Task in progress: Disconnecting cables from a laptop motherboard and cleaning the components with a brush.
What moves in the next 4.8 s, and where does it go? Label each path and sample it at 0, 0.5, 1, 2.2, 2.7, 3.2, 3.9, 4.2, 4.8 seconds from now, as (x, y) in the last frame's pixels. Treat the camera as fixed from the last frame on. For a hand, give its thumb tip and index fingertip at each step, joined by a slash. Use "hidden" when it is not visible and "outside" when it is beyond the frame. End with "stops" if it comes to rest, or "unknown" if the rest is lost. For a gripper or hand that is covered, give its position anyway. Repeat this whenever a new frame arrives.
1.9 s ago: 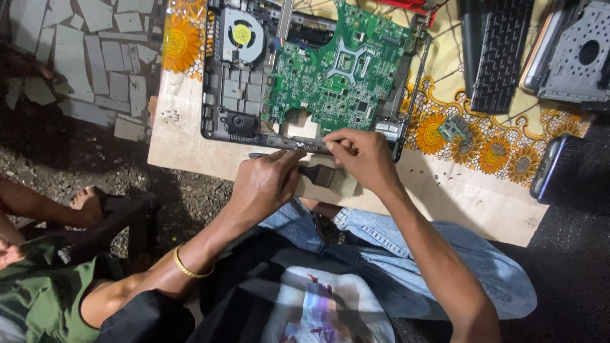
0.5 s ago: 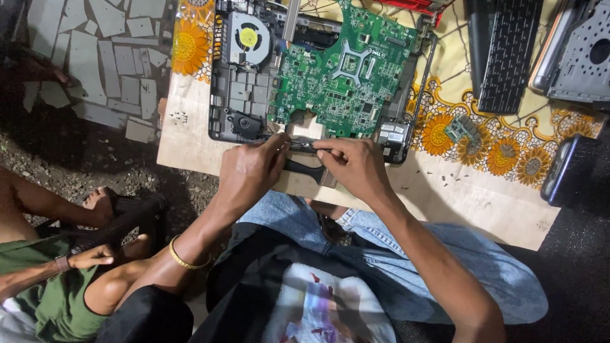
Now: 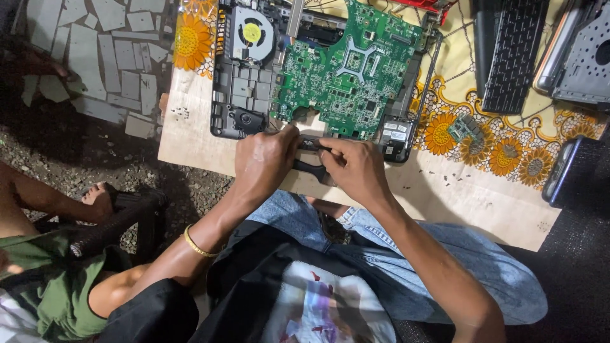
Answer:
left hand: (293, 141)/(293, 141) (291, 141)/(289, 140) (291, 144)/(289, 144) (274, 140)/(271, 141) (274, 137)/(272, 140) (265, 140)/(273, 133) (280, 145)/(283, 141) (277, 140)/(281, 141) (277, 139)/(275, 137)
right hand: (330, 155)/(320, 143) (328, 139)/(319, 143) (324, 126)/(306, 119) (307, 131)/(301, 132) (308, 127)/(293, 126) (307, 128)/(303, 131) (310, 127)/(297, 129) (310, 128)/(294, 128) (309, 126)/(306, 134)

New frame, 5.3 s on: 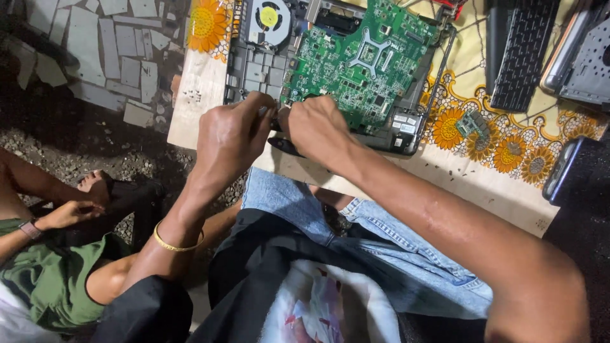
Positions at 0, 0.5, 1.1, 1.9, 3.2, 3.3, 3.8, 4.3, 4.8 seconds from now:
left hand: (265, 115)/(271, 107) (254, 127)/(266, 103) (257, 116)/(262, 112) (254, 110)/(255, 104) (251, 102)/(256, 94) (257, 101)/(261, 92) (248, 109)/(251, 100) (251, 107)/(257, 105) (242, 107)/(248, 99)
right hand: (301, 125)/(303, 135) (313, 145)/(309, 137) (308, 134)/(301, 130) (300, 137)/(289, 127) (294, 130)/(295, 119) (294, 130)/(295, 119) (283, 133)/(290, 111) (277, 131)/(275, 107) (275, 130)/(275, 104)

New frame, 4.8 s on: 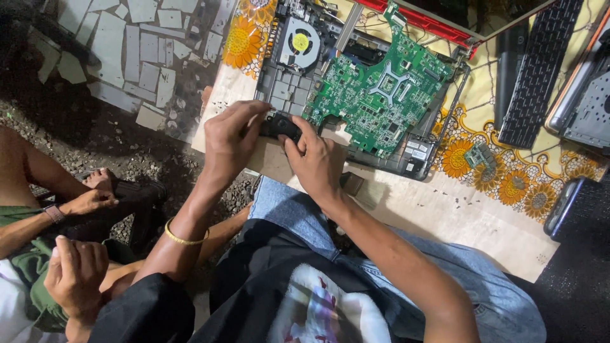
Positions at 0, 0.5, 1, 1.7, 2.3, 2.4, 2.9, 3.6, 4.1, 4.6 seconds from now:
left hand: (263, 117)/(270, 110) (275, 136)/(272, 131) (277, 126)/(275, 102) (286, 140)/(282, 106) (285, 143)/(283, 110) (290, 140)/(279, 107) (285, 143)/(279, 113) (289, 139)/(282, 117) (283, 139)/(279, 117) (277, 128)/(281, 115)
right hand: (290, 141)/(294, 117) (290, 147)/(301, 122) (301, 152)/(308, 128) (308, 158)/(312, 134) (307, 158)/(306, 134) (303, 155)/(306, 133) (306, 150)/(304, 130) (310, 143)/(305, 129) stops

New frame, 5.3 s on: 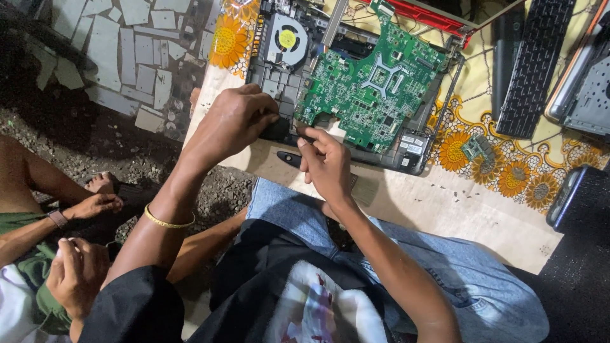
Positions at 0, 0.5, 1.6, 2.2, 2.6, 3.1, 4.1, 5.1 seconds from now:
left hand: (271, 121)/(272, 116) (271, 123)/(274, 117) (273, 131)/(278, 118) (272, 139)/(284, 116) (267, 141)/(282, 119) (267, 128)/(269, 118) (274, 118)/(280, 117) (272, 132)/(273, 123)
right hand: (303, 143)/(300, 131) (303, 144)/(299, 139) (299, 139)/(296, 131) (295, 137)/(299, 133) (302, 140)/(299, 130) (296, 140)/(297, 136) (300, 141)/(299, 137) (288, 132)/(292, 132)

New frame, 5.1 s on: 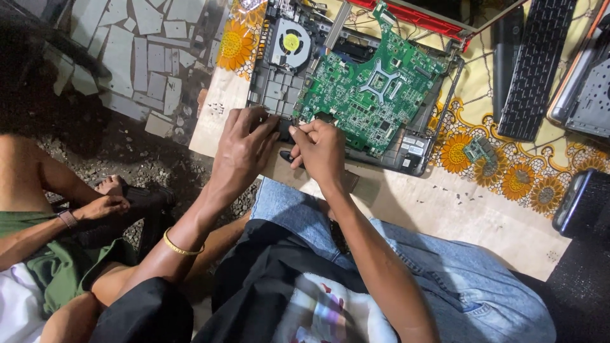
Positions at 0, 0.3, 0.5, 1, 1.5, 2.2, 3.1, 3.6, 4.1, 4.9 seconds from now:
left hand: (277, 131)/(278, 122) (268, 138)/(269, 128) (270, 144)/(270, 130) (273, 142)/(269, 126) (277, 144)/(267, 118) (271, 144)/(266, 126) (278, 127)/(270, 118) (273, 131)/(275, 121) (271, 128)/(281, 118) (279, 137)/(278, 118)
right hand: (293, 131)/(296, 132) (293, 131)/(296, 134) (291, 134)/(295, 137) (290, 133)/(295, 136) (293, 136)/(293, 142) (287, 137)/(288, 144) (296, 128)/(296, 139) (296, 129)/(293, 143) (302, 129)/(297, 133) (294, 133)/(298, 133)

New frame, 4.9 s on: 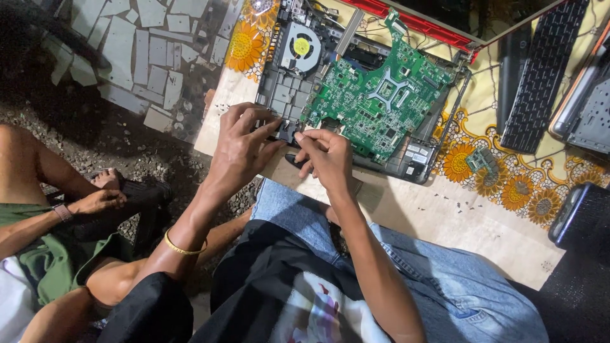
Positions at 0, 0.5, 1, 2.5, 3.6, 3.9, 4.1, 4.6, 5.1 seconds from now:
left hand: (282, 141)/(282, 123) (280, 138)/(284, 125) (276, 136)/(283, 126) (276, 146)/(277, 133) (280, 151)/(283, 134) (272, 145)/(276, 132) (280, 136)/(279, 133) (283, 139)/(290, 134) (276, 151)/(286, 142)
right hand: (298, 138)/(301, 138) (302, 142)/(303, 138) (305, 145)/(304, 142) (300, 144)/(298, 136) (300, 149)/(298, 131) (299, 149)/(296, 129) (300, 149)/(297, 127) (304, 149)/(299, 129) (299, 150)/(296, 130)

